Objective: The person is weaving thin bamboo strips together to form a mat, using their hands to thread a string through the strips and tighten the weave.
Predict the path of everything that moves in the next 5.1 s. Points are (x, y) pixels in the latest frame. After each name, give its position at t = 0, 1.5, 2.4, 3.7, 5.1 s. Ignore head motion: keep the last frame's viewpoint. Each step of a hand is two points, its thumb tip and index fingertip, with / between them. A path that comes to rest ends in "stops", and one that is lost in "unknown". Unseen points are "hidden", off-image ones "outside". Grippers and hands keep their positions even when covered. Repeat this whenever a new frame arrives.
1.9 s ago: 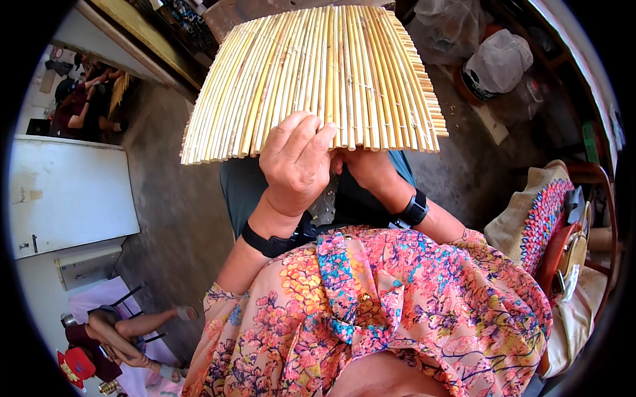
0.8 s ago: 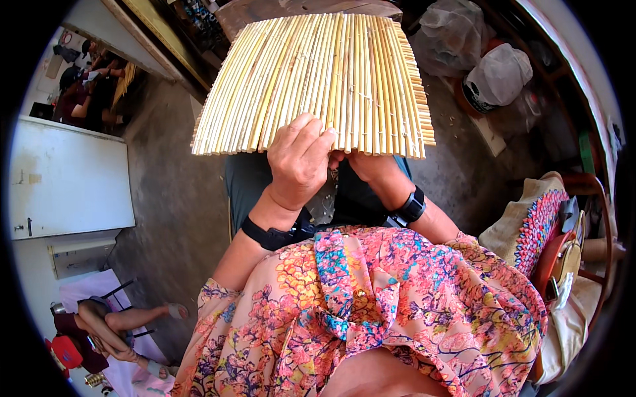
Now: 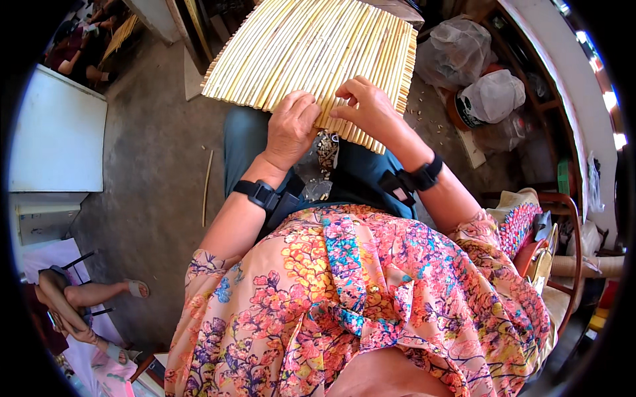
thin pale string: hidden (350, 102) (355, 92) (357, 85) (357, 104)
left hand: (313, 119)/(317, 108) (348, 118)/(350, 115) (341, 121)/(351, 111) (311, 108)/(295, 113) (341, 112)/(341, 107)
right hand: (337, 110)/(342, 95) (358, 98)/(362, 99) (364, 60)/(360, 67) (364, 64)/(366, 63) (367, 98)/(364, 95)

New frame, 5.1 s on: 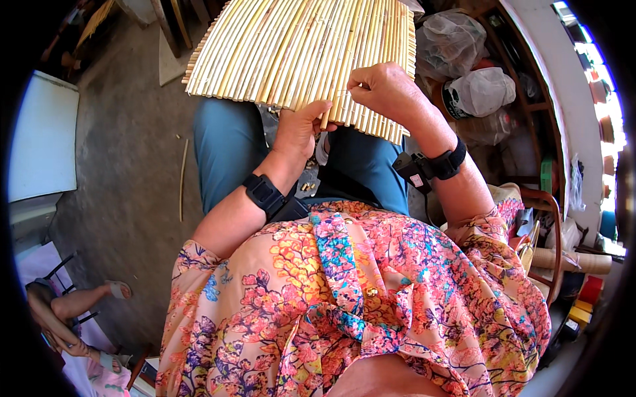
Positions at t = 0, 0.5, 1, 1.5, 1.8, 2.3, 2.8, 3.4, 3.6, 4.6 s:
bamboo strip mat: (308, 55) (307, 55) (307, 54) (307, 55) (307, 56) (306, 56) (306, 57) (286, 30) outside (333, 57)
thin pale string: (345, 93) (344, 92) (343, 91) (343, 90) (343, 90) (344, 90) (342, 89) (329, 72) (280, 25) hidden

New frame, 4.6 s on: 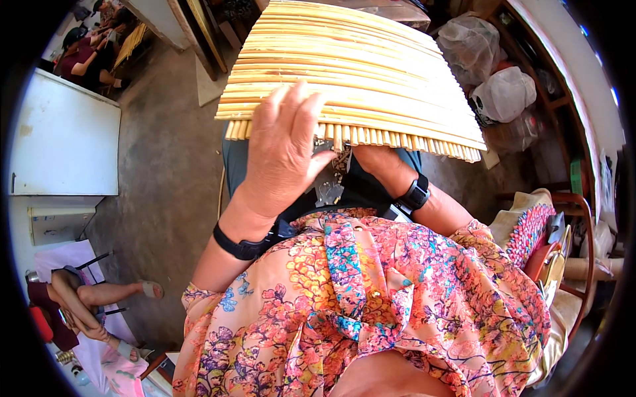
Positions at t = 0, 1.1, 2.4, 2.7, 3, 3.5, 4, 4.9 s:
bamboo strip mat: (345, 77) (359, 89) (364, 102) (356, 96) (362, 90) (365, 89) (344, 90) (349, 88)
left hand: (325, 148)/(325, 95) (290, 136)/(308, 109) (306, 141)/(313, 122) (294, 142)/(304, 114) (302, 137)/(320, 108) (310, 140)/(324, 111) (281, 134)/(294, 111) (310, 138)/(318, 116)
right hand: (337, 124)/(338, 101) (325, 147)/(318, 148) (334, 157)/(335, 132) (328, 163)/(322, 145) (331, 162)/(325, 145) (336, 152)/(332, 131) (348, 201)/(343, 195) (329, 117)/(332, 111)

